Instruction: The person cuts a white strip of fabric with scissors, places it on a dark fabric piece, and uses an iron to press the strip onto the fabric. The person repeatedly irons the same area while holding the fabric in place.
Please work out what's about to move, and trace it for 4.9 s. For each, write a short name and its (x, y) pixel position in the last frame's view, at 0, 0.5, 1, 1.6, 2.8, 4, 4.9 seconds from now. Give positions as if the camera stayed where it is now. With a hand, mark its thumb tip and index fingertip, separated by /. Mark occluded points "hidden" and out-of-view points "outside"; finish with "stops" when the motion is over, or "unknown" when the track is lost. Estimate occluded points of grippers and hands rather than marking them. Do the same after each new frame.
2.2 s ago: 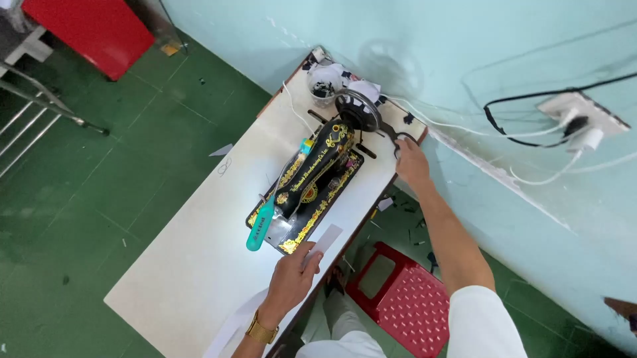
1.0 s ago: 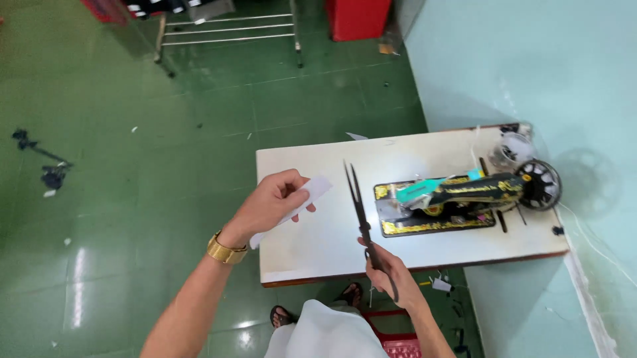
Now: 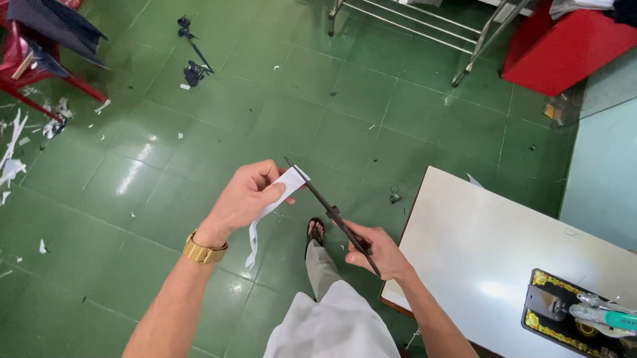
large black tailor's scissors: (334, 215) (291, 99) (192, 11) outside outside outside outside
white fabric strip: (267, 206) (231, 84) (126, 4) outside outside outside outside
left hand: (286, 192)/(278, 196) (240, 69)/(232, 72) outside outside outside outside outside
right hand: (342, 258)/(336, 222) (298, 137)/(295, 114) (205, 39)/(204, 34) outside outside outside unknown

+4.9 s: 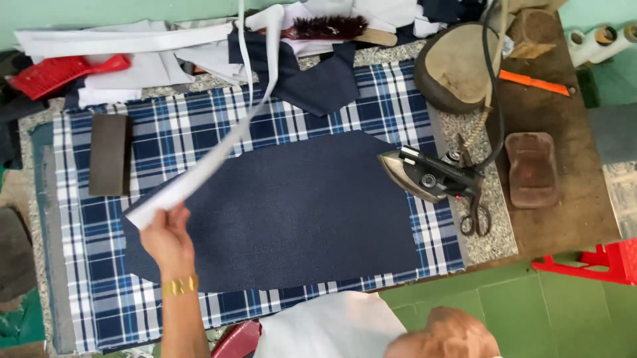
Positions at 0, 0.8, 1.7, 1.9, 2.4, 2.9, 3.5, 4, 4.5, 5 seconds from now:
white fabric strip: (224, 149) (278, 245) (141, 245) (98, 323) (91, 302) (277, 262) (296, 286) (311, 264) (300, 272) (287, 275)
white fabric strip: (249, 99) (293, 222) (316, 127) (327, 51) (404, 121) stops
left hand: (164, 211)/(158, 205) (196, 292)/(199, 290) (161, 254)/(171, 243) (93, 316)/(101, 306) (72, 295)/(61, 286) (316, 256)/(329, 242) (327, 266)/(332, 259) (299, 266)/(293, 264) (285, 275)/(279, 261) (310, 294)/(302, 270)

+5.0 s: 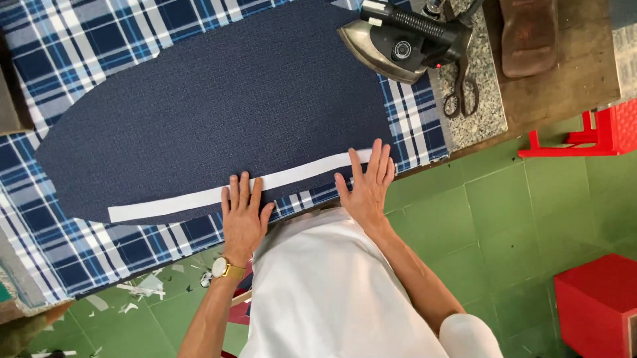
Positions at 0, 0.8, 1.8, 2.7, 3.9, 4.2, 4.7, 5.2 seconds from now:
left hand: (274, 204)/(261, 179) (219, 215)/(196, 195) (269, 211)/(253, 186) (309, 191)/(289, 169) (325, 192)/(303, 169) stops
right hand: (334, 173)/(350, 149) (324, 177)/(330, 153) (333, 179)/(342, 156) (435, 112)/(453, 93) (373, 36)/(374, 20) (370, 35)/(379, 27) (371, 34)/(382, 23) (369, 34)/(373, 12)

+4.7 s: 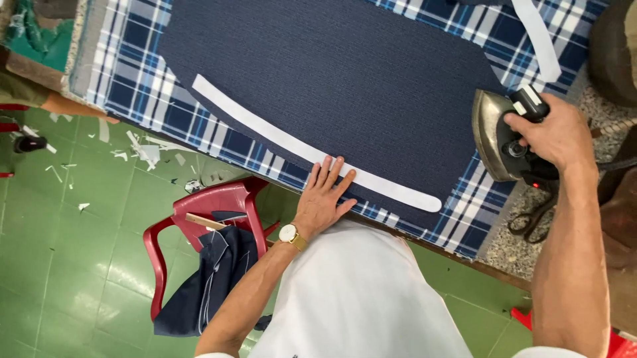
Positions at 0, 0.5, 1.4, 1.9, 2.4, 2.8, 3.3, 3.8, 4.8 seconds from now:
black and steel steam iron: (516, 139) (512, 142) (514, 145) (508, 155) (505, 160) (503, 160) (506, 160) (499, 160) (497, 176)
left hand: (357, 200)/(355, 170) (358, 200)/(357, 171) (365, 203)/(364, 176) (380, 218)/(386, 184) (379, 221)/(387, 190) (381, 223)/(389, 193) (381, 220)/(389, 191) (382, 222)/(391, 192) (392, 225)/(406, 200)
right hand: (507, 116)/(521, 116) (506, 115)/(523, 101) (504, 125)/(517, 115) (499, 138)/(512, 127) (496, 142)/(509, 131) (497, 141)/(511, 128) (499, 138)/(513, 133) (496, 139)/(511, 128) (476, 173)/(489, 155)

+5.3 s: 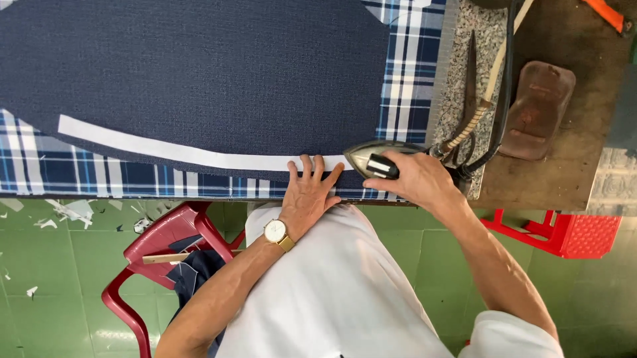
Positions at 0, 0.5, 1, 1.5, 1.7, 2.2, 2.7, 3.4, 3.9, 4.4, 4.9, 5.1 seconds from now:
black and steel steam iron: (400, 167) (379, 164) (346, 156) (392, 168) (385, 166) (281, 154) (331, 163) (360, 169) (245, 155) (308, 161) (369, 163) (361, 163)
left hand: (340, 198)/(339, 165) (264, 187)/(248, 160) (249, 183)/(239, 158) (247, 184)/(239, 160) (245, 185)/(238, 159) (207, 174)/(197, 155) (198, 175)/(192, 155) (208, 180)/(193, 156) (182, 176)/(171, 152) (166, 172)/(161, 151) (168, 171)/(163, 151) (170, 171)/(165, 153)
right hand: (368, 181)/(381, 163) (347, 185)/(358, 174) (306, 181)/(317, 169) (362, 188)/(374, 178) (349, 189)/(369, 178) (232, 180)/(250, 162) (293, 190)/(314, 175) (328, 187)/(349, 178) (189, 184)/(216, 167) (268, 188)/(292, 177) (331, 178)/(354, 182) (333, 181)/(352, 170)

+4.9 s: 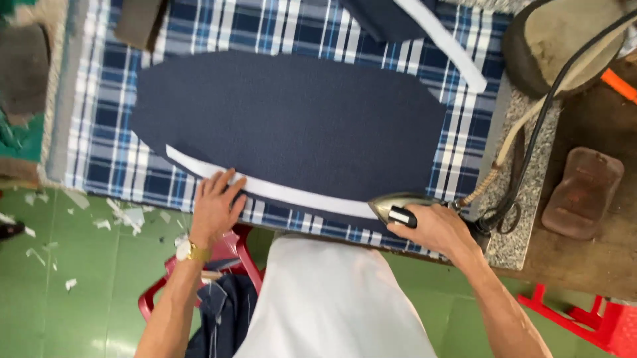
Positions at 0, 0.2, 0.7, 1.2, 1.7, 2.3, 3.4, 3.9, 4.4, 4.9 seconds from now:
black and steel steam iron: (426, 216) (418, 215) (309, 193) (278, 184) (288, 189) (293, 191) (443, 221) (441, 225) (482, 249) (602, 254)
dark rectangular pressing block: (141, 20) (141, 20) (141, 20) (141, 20) (152, 16) (215, 150) (324, 200) (326, 202) (386, 210) (405, 211)
left hand: (246, 196)/(245, 179) (247, 197)/(246, 181) (239, 195)/(239, 180) (159, 65)/(124, 38) (169, 19)/(138, 18) (216, 178)/(216, 149) (307, 218)/(319, 179) (309, 220)/(321, 181) (364, 226)/(384, 201) (392, 226)/(404, 205)
right hand: (390, 223)/(409, 230) (391, 227)/(407, 220) (268, 212)/(286, 193) (228, 200)/(257, 191) (238, 204)/(259, 195) (243, 203)/(264, 194) (401, 228)/(413, 223) (403, 222)/(413, 222) (447, 242)/(462, 258) (589, 220)/(599, 255)

